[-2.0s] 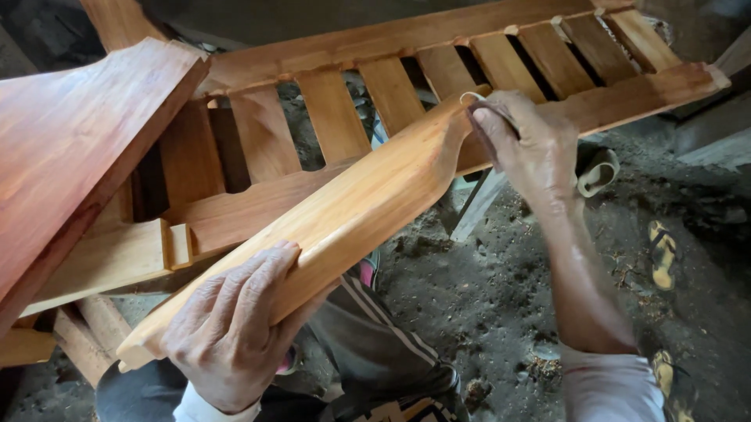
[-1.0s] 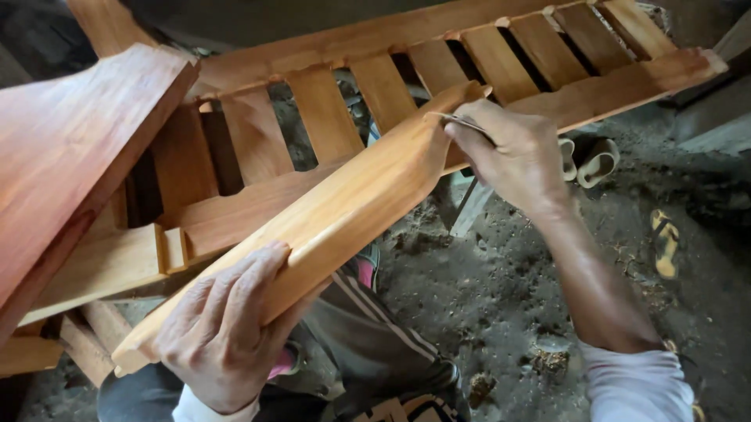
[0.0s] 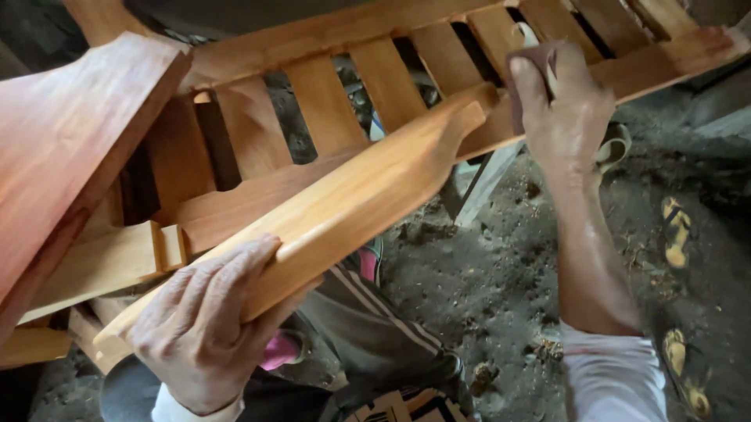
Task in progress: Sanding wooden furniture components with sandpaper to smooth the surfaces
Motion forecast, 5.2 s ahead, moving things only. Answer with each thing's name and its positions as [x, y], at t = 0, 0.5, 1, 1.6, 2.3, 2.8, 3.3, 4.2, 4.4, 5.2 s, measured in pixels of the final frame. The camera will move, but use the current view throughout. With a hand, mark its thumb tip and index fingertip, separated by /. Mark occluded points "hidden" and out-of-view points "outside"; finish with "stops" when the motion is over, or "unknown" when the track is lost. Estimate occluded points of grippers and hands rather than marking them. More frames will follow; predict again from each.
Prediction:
light brown shaped wooden panel: [315, 220] [323, 219] [334, 218] [340, 222] [326, 220] [300, 245] [301, 246] [272, 252] [275, 255] [282, 238]
folded maroon sandpaper: [534, 73] [486, 102] [492, 96] [498, 128] [486, 153] [489, 124] [467, 132] [413, 152] [479, 123] [438, 90]
left hand: [306, 277]/[267, 242] [322, 251]/[280, 216] [328, 258]/[292, 222] [327, 255]/[291, 223] [327, 258]/[287, 225] [333, 258]/[283, 227] [337, 256]/[296, 218] [315, 259]/[254, 236] [310, 278]/[259, 244] [291, 265]/[233, 237]
right hand: [503, 71]/[520, 70] [479, 98]/[488, 93] [476, 93]/[488, 89] [493, 129]/[486, 140] [498, 146]/[492, 144] [462, 114]/[471, 112] unknown

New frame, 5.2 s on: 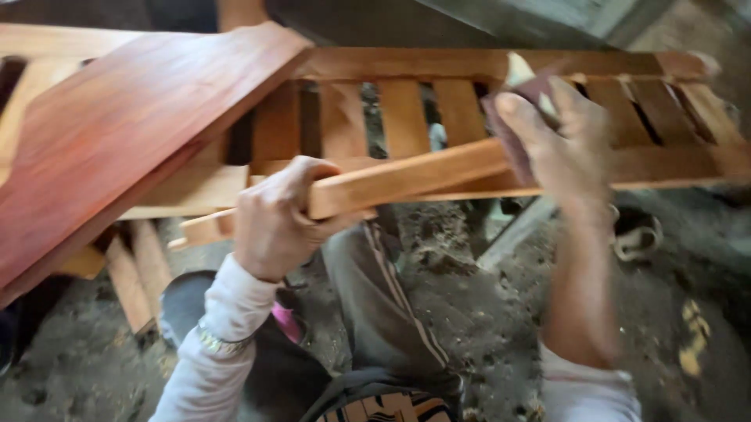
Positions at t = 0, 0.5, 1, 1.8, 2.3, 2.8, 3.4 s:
light brown shaped wooden panel: [370, 190] [372, 173] [354, 164] [350, 144] [358, 135] [348, 176] [353, 208]
folded maroon sandpaper: [522, 111] [551, 91] [342, 103] [409, 31] [451, 24] [428, 63] [373, 137]
left hand: [370, 214]/[334, 177] [365, 195]/[322, 165] [349, 182]/[299, 155] [322, 154]/[266, 132] [325, 142]/[266, 126] [307, 181]/[266, 189] [303, 218]/[294, 231]
right hand: [510, 102]/[514, 110] [528, 80]/[550, 92] [358, 91]/[394, 104] [401, 19]/[443, 6] [428, 5]/[442, 38] [411, 48]/[423, 52] [366, 132]/[381, 126]

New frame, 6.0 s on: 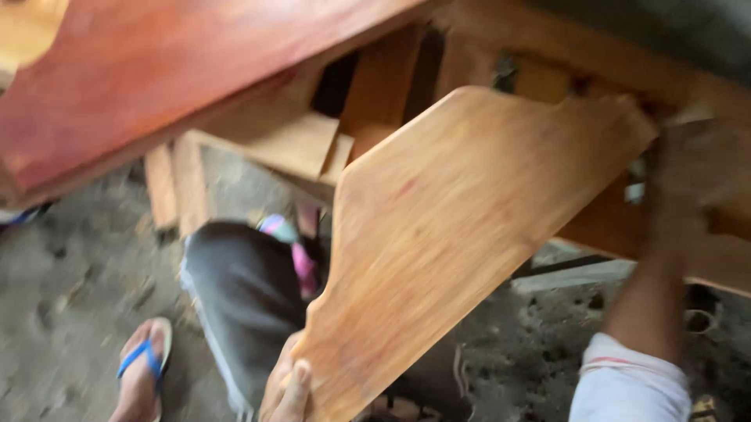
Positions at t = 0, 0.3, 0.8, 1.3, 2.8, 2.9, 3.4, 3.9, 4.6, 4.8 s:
light brown shaped wooden panel: [452, 229] [450, 232] [420, 242] [420, 250] [362, 275] [355, 272] [333, 274] [340, 268] [352, 256] [354, 257]
folded maroon sandpaper: [681, 141] [597, 143] [511, 201] [443, 226] [375, 200] [366, 253] [336, 208] [341, 222] [353, 268] [348, 213]
left hand: [309, 367]/[328, 335] [281, 369]/[324, 331] [244, 379]/[317, 341] [252, 379]/[317, 343] [317, 389]/[314, 351] [321, 385]/[310, 359] [313, 380]/[311, 344] [320, 380]/[317, 342] [324, 377]/[322, 333] [323, 375]/[322, 331]
right hand: [708, 163]/[697, 143] [580, 139]/[598, 148] [501, 170]/[526, 184] [437, 194]/[460, 217] [353, 196]/[380, 191] [345, 242]/[367, 244] [315, 220]/[347, 205] [331, 253]/[347, 223] [368, 236]/[325, 236] [332, 222]/[362, 198]

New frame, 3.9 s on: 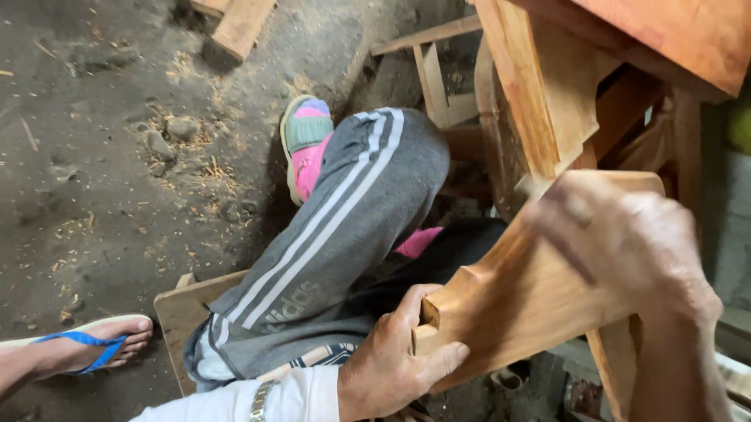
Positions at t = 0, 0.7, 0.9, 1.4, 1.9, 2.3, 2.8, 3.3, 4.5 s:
light brown shaped wooden panel: [563, 275] [576, 271] [576, 274] [573, 277] [577, 275] [599, 274] [612, 282] [615, 286] [511, 259]
folded maroon sandpaper: [557, 225] [514, 262] [554, 217] [579, 226] [564, 209] [485, 243] [497, 248] [518, 228] hidden
left hand: [461, 353]/[446, 307] [466, 352]/[449, 300] [467, 351]/[450, 298] [465, 351]/[449, 300] [466, 348]/[448, 299] [472, 354]/[453, 300] [475, 356]/[458, 306] [473, 358]/[454, 305] [622, 276]/[656, 228]
right hand: [520, 241]/[554, 227] [551, 248]/[511, 217] [535, 213]/[577, 215] [543, 227]/[581, 217] [508, 228]/[591, 204] [494, 226]/[528, 230] [487, 261]/[490, 229] [542, 221]/[543, 214] [607, 256]/[593, 275]

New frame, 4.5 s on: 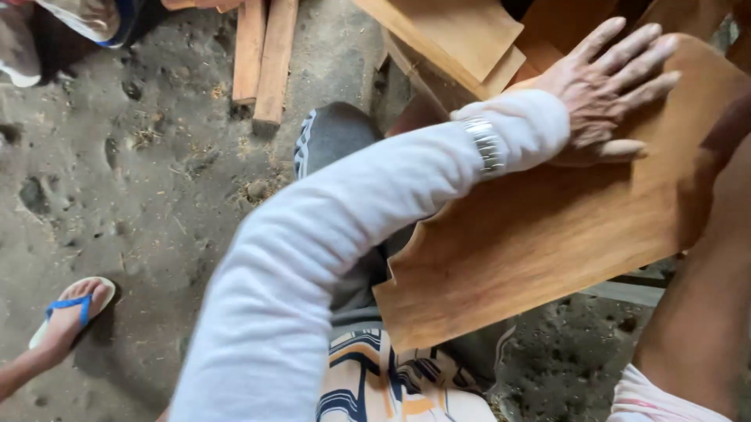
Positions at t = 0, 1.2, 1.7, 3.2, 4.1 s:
light brown shaped wooden panel: [581, 205] [560, 188] [571, 184] [590, 206] [562, 202]
folded maroon sandpaper: hidden outside outside [695, 220] [581, 266]
left hand: [646, 172]/[684, 95] outside [526, 305]/[581, 269] [350, 254]/[429, 246] [356, 248]/[423, 241]
right hand: [715, 158]/[708, 190] outside outside [684, 196]/[693, 177] [536, 270]/[550, 262]

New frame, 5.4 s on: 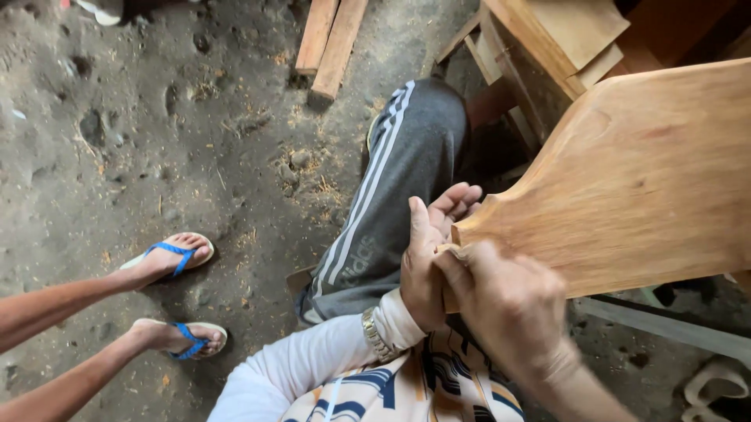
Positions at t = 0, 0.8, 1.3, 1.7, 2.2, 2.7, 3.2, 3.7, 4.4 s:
light brown shaped wooden panel: [657, 182] [670, 178] [726, 190] [735, 192] [744, 198] [698, 195] [682, 191] [676, 192] [673, 196]
folded maroon sandpaper: [452, 256] [465, 251] [540, 270] outside outside outside [632, 118] [701, 106] outside
left hand: [407, 201]/[472, 188] [407, 196]/[471, 180] [473, 205]/[488, 186] [576, 347]/[645, 282] [543, 235]/[525, 166] [516, 230]/[501, 175] [524, 227]/[514, 168] [521, 231]/[516, 174] [519, 232]/[511, 177]
right hand: [454, 253]/[480, 254] [455, 248]/[486, 270] [537, 262]/[558, 271] outside outside outside [634, 90]/[660, 116] outside outside

